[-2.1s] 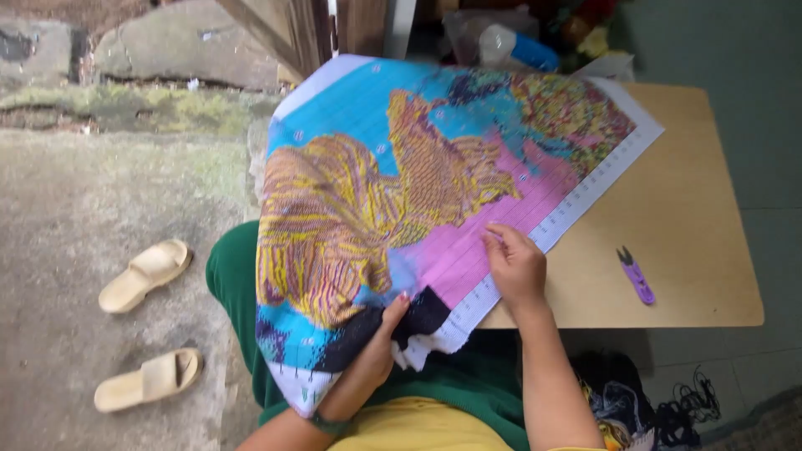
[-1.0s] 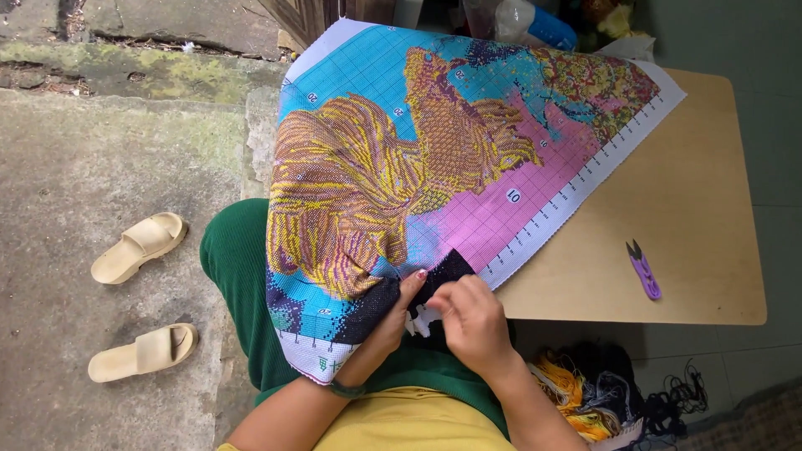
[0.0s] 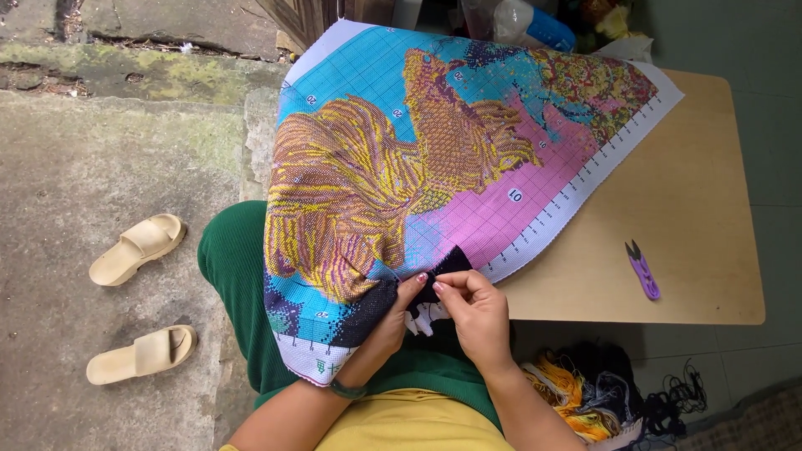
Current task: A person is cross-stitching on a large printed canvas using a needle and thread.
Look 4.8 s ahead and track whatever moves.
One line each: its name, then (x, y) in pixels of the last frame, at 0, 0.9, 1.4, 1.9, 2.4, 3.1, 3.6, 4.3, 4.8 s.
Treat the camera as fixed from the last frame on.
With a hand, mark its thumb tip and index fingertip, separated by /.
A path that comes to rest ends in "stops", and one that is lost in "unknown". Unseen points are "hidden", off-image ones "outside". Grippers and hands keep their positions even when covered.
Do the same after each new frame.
needle with black thread: (432, 281) (431, 278) (445, 289) (421, 308) (406, 335) (405, 354) (446, 335) (457, 293) (434, 280)
left hand: (423, 263)/(427, 272) (423, 267)/(425, 275) (417, 281)/(422, 270) (412, 289)/(417, 267) (419, 287)/(422, 265) (426, 273)/(424, 270) stops
right hand: (436, 285)/(435, 280) (438, 283)/(434, 276) (451, 286)/(450, 288) (423, 313)/(423, 316) (413, 336)/(416, 340) (410, 351)/(419, 356) (455, 332)/(459, 338) (465, 295)/(463, 298) (439, 283)/(436, 280)

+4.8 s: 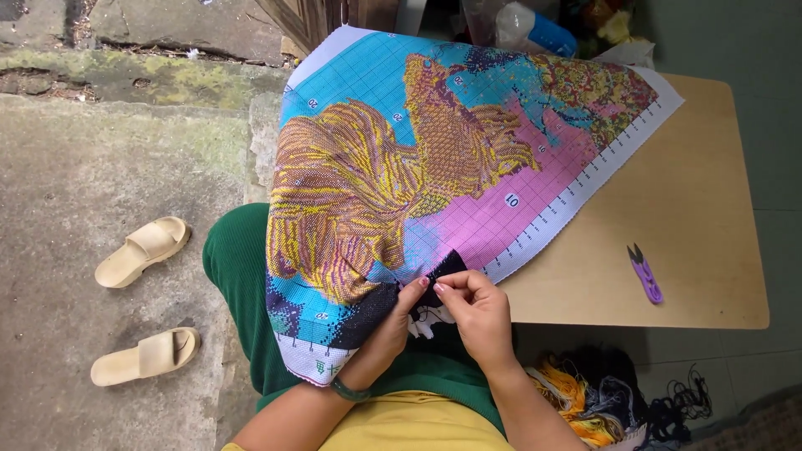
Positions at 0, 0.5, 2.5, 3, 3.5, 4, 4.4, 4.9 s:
needle with black thread: (432, 282) (431, 281) (535, 315) (500, 300) (472, 288) (447, 278) (443, 287) (431, 278)
left hand: (424, 276)/(423, 279) (426, 279)/(425, 278) (403, 300)/(423, 284) (405, 288)/(424, 275) (408, 309)/(424, 276) (412, 290)/(420, 272) (414, 284)/(420, 271) (415, 271)/(418, 268)
right hand: (438, 285)/(435, 282) (438, 285)/(433, 280) (590, 342)/(589, 337) unknown

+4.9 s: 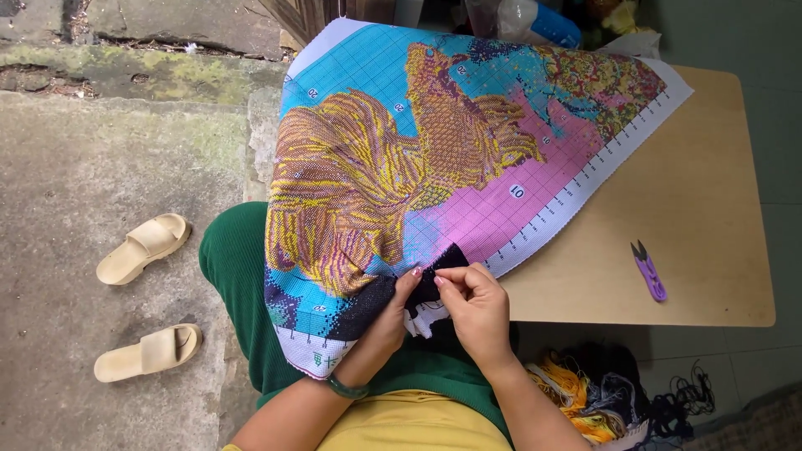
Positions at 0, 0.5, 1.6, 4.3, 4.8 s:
left hand: (415, 267)/(419, 264) (420, 270)/(421, 266) (427, 258)/(428, 262) (415, 298)/(420, 265) (411, 285)/(416, 266)
right hand: (438, 280)/(434, 274) (438, 278)/(435, 270) (433, 272)/(433, 275) outside (407, 339)/(420, 287)

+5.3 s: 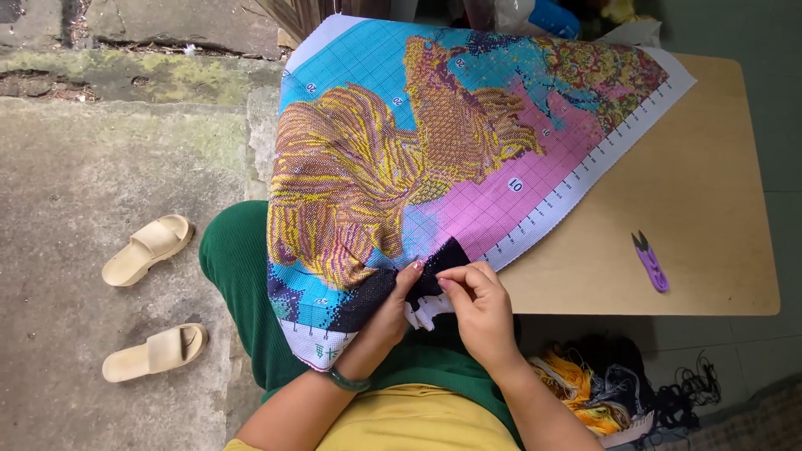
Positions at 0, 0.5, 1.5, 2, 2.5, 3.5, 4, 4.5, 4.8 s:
needle with black thread: (435, 277) (430, 267) (426, 266) (423, 267) (425, 267) (734, 337) (691, 312) (667, 298) (585, 302)
left hand: (417, 268)/(420, 261) (419, 263)/(423, 261) (414, 244)/(429, 253) (421, 244)/(425, 257) (425, 250)/(427, 260) (406, 277)/(415, 260) (426, 268)/(423, 261) (421, 273)/(424, 256) (420, 265)/(424, 250)
right hand: (443, 280)/(436, 278) (434, 272)/(431, 266) (428, 269)/(428, 268) (427, 266)/(426, 271) (427, 265)/(426, 272) outside unknown

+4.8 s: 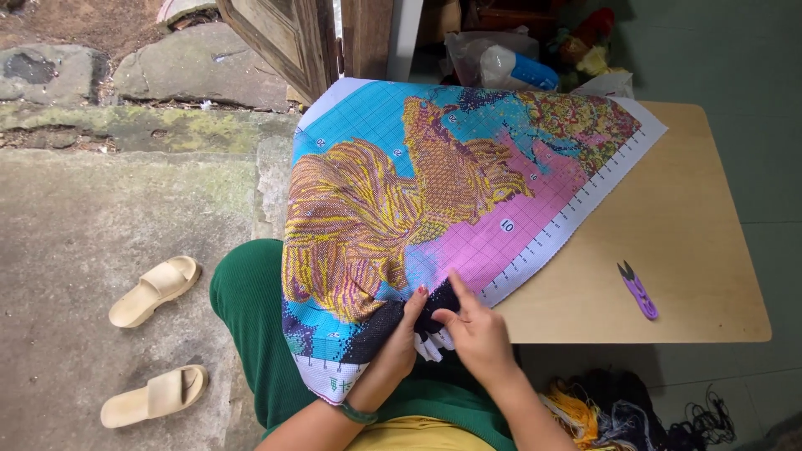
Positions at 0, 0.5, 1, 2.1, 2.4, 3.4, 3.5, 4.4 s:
needle with black thread: (578, 327) (423, 335) (439, 314) (434, 301) (434, 299) (426, 300) stops
left hand: (422, 294)/(425, 281) (421, 295)/(425, 284) (425, 294)/(432, 289) (428, 285)/(432, 296) (429, 284)/(432, 297) (423, 273)/(427, 288) (422, 274)/(425, 288) (424, 281)/(428, 288)
right hand: (443, 315)/(456, 273) (427, 344)/(430, 333) (449, 310)/(459, 286) (435, 306)/(435, 298) (435, 304)/(434, 298) (427, 301)/(429, 300) stops

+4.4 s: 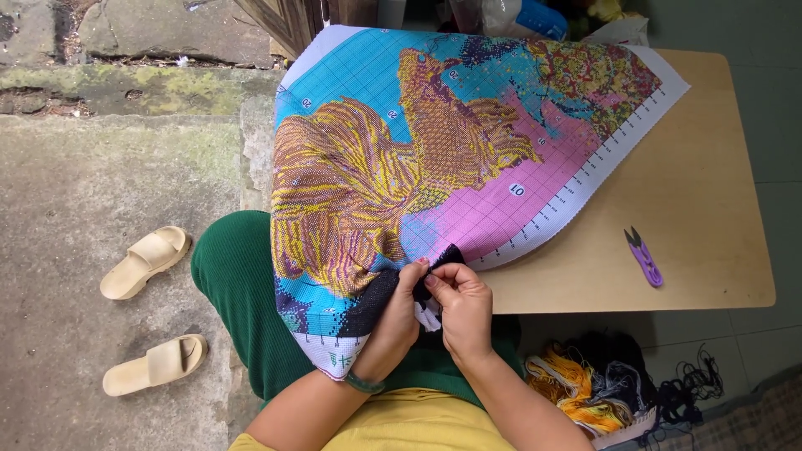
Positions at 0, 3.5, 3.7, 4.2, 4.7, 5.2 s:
needle with black thread: (426, 276) (603, 290) (555, 297) (424, 315) (451, 283) (442, 286)
left hand: (423, 257)/(427, 263) (408, 305)/(423, 271) (427, 273)/(423, 258) (421, 276)/(426, 266) (424, 282)/(428, 271) (430, 287)/(430, 277)
right hand: (423, 273)/(427, 275) (617, 297)/(624, 280) (452, 285)/(452, 260) (432, 316)/(431, 309) (460, 286)/(454, 280) (445, 290)/(444, 280)

